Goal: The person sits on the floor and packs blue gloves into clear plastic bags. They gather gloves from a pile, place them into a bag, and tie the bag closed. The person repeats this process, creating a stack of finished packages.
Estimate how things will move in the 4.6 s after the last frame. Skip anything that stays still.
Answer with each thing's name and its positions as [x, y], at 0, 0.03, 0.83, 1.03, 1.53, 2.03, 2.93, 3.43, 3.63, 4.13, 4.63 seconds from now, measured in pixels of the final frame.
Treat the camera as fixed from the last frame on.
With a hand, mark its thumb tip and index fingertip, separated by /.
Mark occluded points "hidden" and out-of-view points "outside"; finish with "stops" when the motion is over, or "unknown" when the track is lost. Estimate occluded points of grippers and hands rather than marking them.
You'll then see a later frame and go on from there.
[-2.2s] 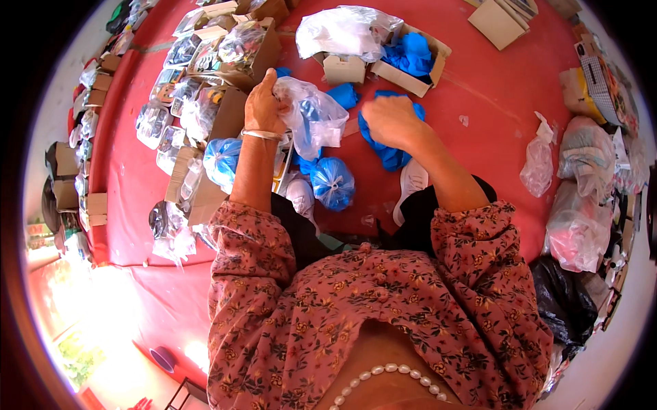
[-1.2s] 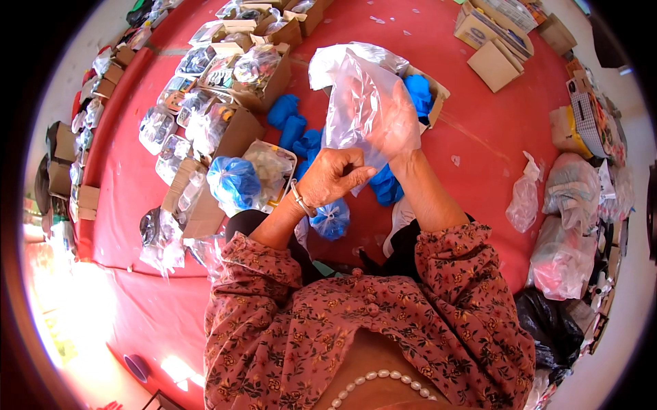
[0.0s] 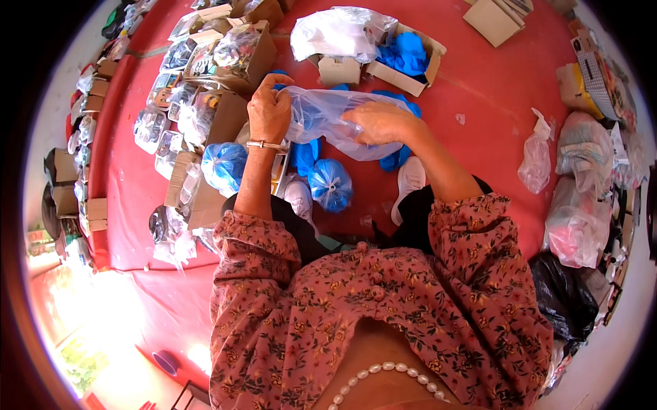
clear plastic bag: [334, 121] [334, 122] [335, 130] [341, 127] [354, 161] [350, 184] [349, 171] [350, 128] [360, 105] [343, 115] [368, 127]
rolled blue fabric bundle: [336, 97] [336, 97] [336, 97] [336, 97] [336, 97] [336, 97] [338, 97] [396, 90] [382, 125] [363, 120] [362, 126]
left hand: [285, 92]/[288, 86] [287, 93]/[291, 88] [292, 126]/[293, 126] [297, 136]/[294, 128] [311, 175]/[312, 163] [319, 190]/[321, 179] [326, 179]/[332, 158] [340, 145]/[334, 110] [340, 141]/[333, 103] [343, 154]/[350, 114] [357, 158]/[355, 124]
right hand: [356, 135]/[346, 124] [354, 132]/[344, 120] [391, 139]/[387, 131] [398, 141]/[392, 130] [408, 178]/[394, 172] [376, 128]/[372, 125] [345, 109]/[346, 103] [405, 99]/[381, 89] [390, 129]/[360, 123] [363, 111]/[350, 117] [367, 118]/[362, 126]

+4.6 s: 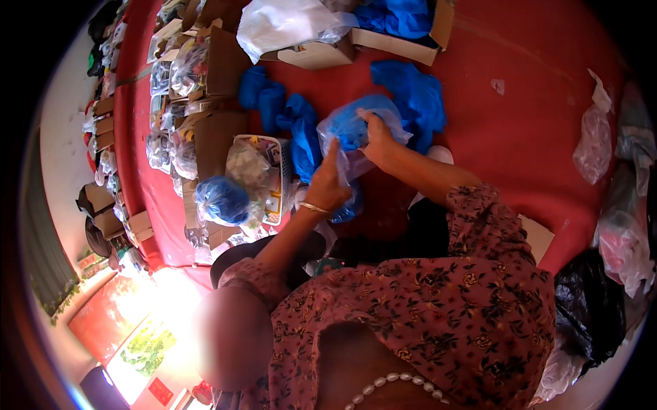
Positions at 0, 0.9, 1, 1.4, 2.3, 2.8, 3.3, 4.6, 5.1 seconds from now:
clear plastic bag: [359, 128] [358, 133] [359, 131] [356, 144] [353, 139] [319, 146] [322, 142] [349, 147] [351, 149]
rolled blue fabric bundle: [354, 125] [358, 124] [359, 122] [352, 135] [352, 136] [316, 143] [321, 138] [343, 137] [343, 137]
crumpled blue fabric piece: [414, 90] [414, 90] [414, 90] [414, 90] [457, 109] [451, 106] [459, 108] [455, 87] [450, 96]
crumpled blue fabric piece: [396, 129] [396, 129] [396, 129] [396, 129] [396, 129] [396, 129] [397, 135] [452, 127] [456, 130]
left hand: [343, 182]/[334, 138] [336, 187]/[337, 153] [335, 190]/[335, 156] [333, 192]/[326, 155] [315, 180]/[315, 154] [285, 179]/[287, 171] [284, 182]/[289, 169] [349, 188]/[349, 180] [299, 136]/[297, 127]
right hand: [360, 112]/[360, 118] [352, 145]/[346, 127] [351, 146]/[345, 130] [401, 93]/[402, 79] [474, 110]/[470, 99] [464, 109]/[469, 92] [394, 108]/[389, 105] [455, 100]/[470, 77] [467, 110]/[469, 92]

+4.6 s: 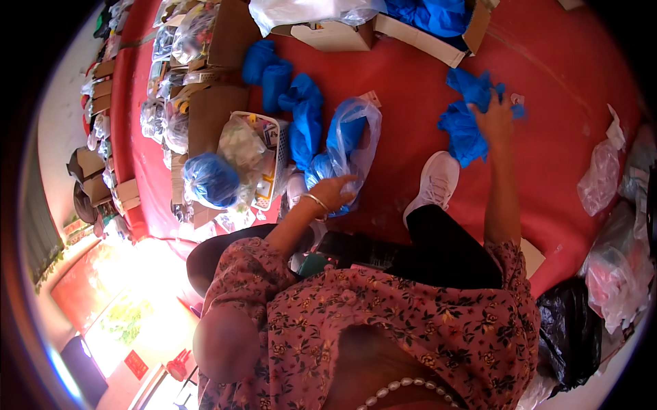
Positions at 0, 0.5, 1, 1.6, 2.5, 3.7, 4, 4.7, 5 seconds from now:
blue fabric sheet: [304, 100] [303, 96] [273, 82] [320, 91] [233, 108] [310, 121] [239, 113] [134, 176] [190, 128]
crumpled blue fabric piece: [474, 94] [466, 103] [495, 113] [497, 115] [596, 197] [514, 160] [552, 193] [216, 177] [294, 157]
crumpled blue fabric piece: [464, 135] [466, 137] [478, 141] [482, 149] [561, 219] [489, 182] [514, 212] [256, 238] [315, 189]
left hand: [348, 185]/[348, 176] [299, 122]/[298, 112] [244, 89]/[243, 81] [294, 108]/[296, 98] [208, 134]/[208, 115] [257, 131]/[264, 117] [228, 154]/[224, 137] [155, 200]/[146, 191] [184, 157]/[184, 146]
right hand: [472, 108]/[492, 88] [481, 120]/[486, 102] [502, 123]/[503, 118] [502, 133]/[501, 125] [582, 209]/[585, 189] [522, 180]/[533, 171] [546, 217]/[553, 203] [246, 169]/[241, 133] [312, 157]/[313, 138]

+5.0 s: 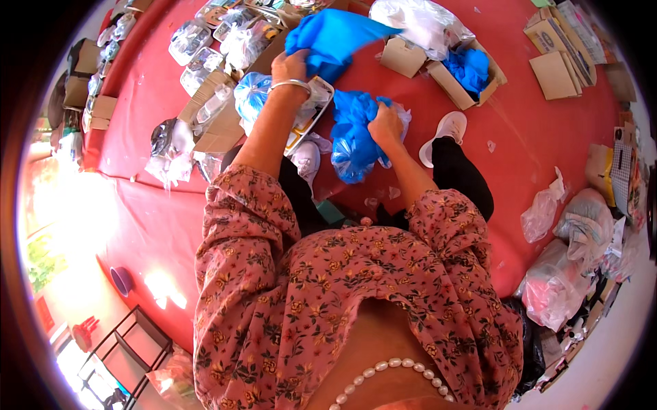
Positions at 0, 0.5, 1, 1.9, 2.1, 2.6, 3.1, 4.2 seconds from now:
blue fabric sheet: [334, 41] [358, 51] [364, 48] [342, 27] [347, 28] [360, 52] [365, 36] [388, 54]
crumpled blue fabric piece: [356, 113] [353, 120] [392, 113] [417, 82] [428, 74] [439, 79] [455, 80] [433, 128]
crumpled blue fabric piece: [357, 143] [359, 153] [374, 155] [400, 154] stops
left hand: [307, 54]/[304, 49] [324, 55]/[326, 54] [329, 52]/[330, 56] [322, 42]/[337, 46] [328, 42]/[343, 46] [347, 71]/[344, 69] [354, 61]/[355, 47] [369, 53]/[367, 32]
right hand: [373, 117]/[377, 107] [370, 141]/[382, 114] [402, 96]/[401, 99] [446, 63]/[432, 59] [454, 65]/[438, 54] [475, 61]/[451, 49] [488, 67]/[471, 52] [447, 60]/[422, 63]

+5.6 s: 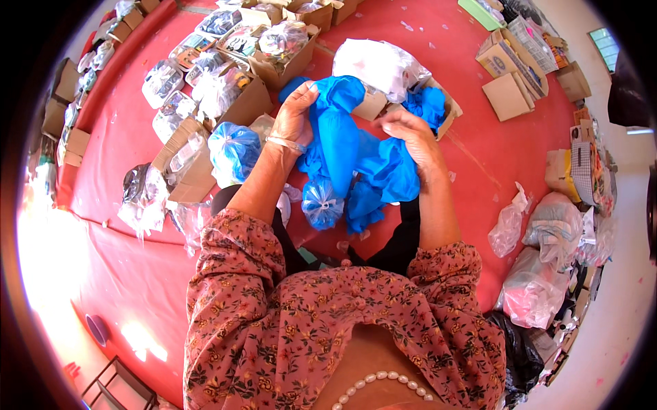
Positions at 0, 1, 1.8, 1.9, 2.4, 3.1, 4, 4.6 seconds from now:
blue fabric sheet: [336, 123] [328, 95] [347, 101] [346, 90] [356, 86] [361, 81] [318, 116] [334, 142]
crumpled blue fabric piece: [390, 167] [383, 128] [387, 172] [386, 163] [414, 160] [416, 162] [412, 170] [385, 193]
left hand: [320, 89]/[323, 87] [336, 95]/[346, 92] [330, 91]/[339, 83] [314, 88]/[326, 83] [297, 81]/[299, 82] [296, 75]/[309, 74] [282, 82]/[297, 79] [331, 99]/[338, 102]
right hand: [381, 127]/[375, 121] [354, 148]/[353, 146] [395, 115]/[380, 116] [396, 124]/[395, 112] [423, 128]/[430, 108] [424, 122]/[426, 111] [414, 130]/[406, 129] [361, 143]/[357, 147]

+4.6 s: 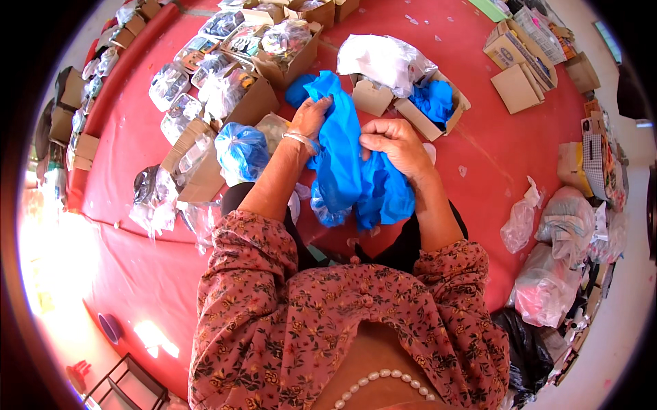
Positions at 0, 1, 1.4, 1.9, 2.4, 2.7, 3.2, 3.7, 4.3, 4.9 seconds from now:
blue fabric sheet: [337, 138] [360, 126] [347, 138] [358, 138] [357, 136] [368, 129] [366, 136] [368, 126] [371, 147] [374, 118]
crumpled blue fabric piece: [388, 190] [391, 165] [383, 177] [389, 175] [388, 174] [395, 174] [421, 175] [436, 163] [433, 156] [451, 160]
left hand: [332, 96]/[339, 99] [370, 128]/[361, 130] [376, 144]/[362, 140] [369, 122]/[366, 127] [364, 121]/[364, 126] [363, 117]/[362, 115] [359, 113]/[359, 112] [353, 113]/[348, 111] [353, 128]/[355, 122] [322, 90]/[322, 97]
right hand: [362, 139]/[358, 144] [392, 114]/[387, 119] [374, 130]/[373, 130] [381, 126]/[378, 125] [388, 122]/[388, 122] [390, 125]/[387, 123] [417, 127]/[399, 115] [435, 120]/[436, 108] [429, 115]/[431, 111] [468, 113]/[460, 122]

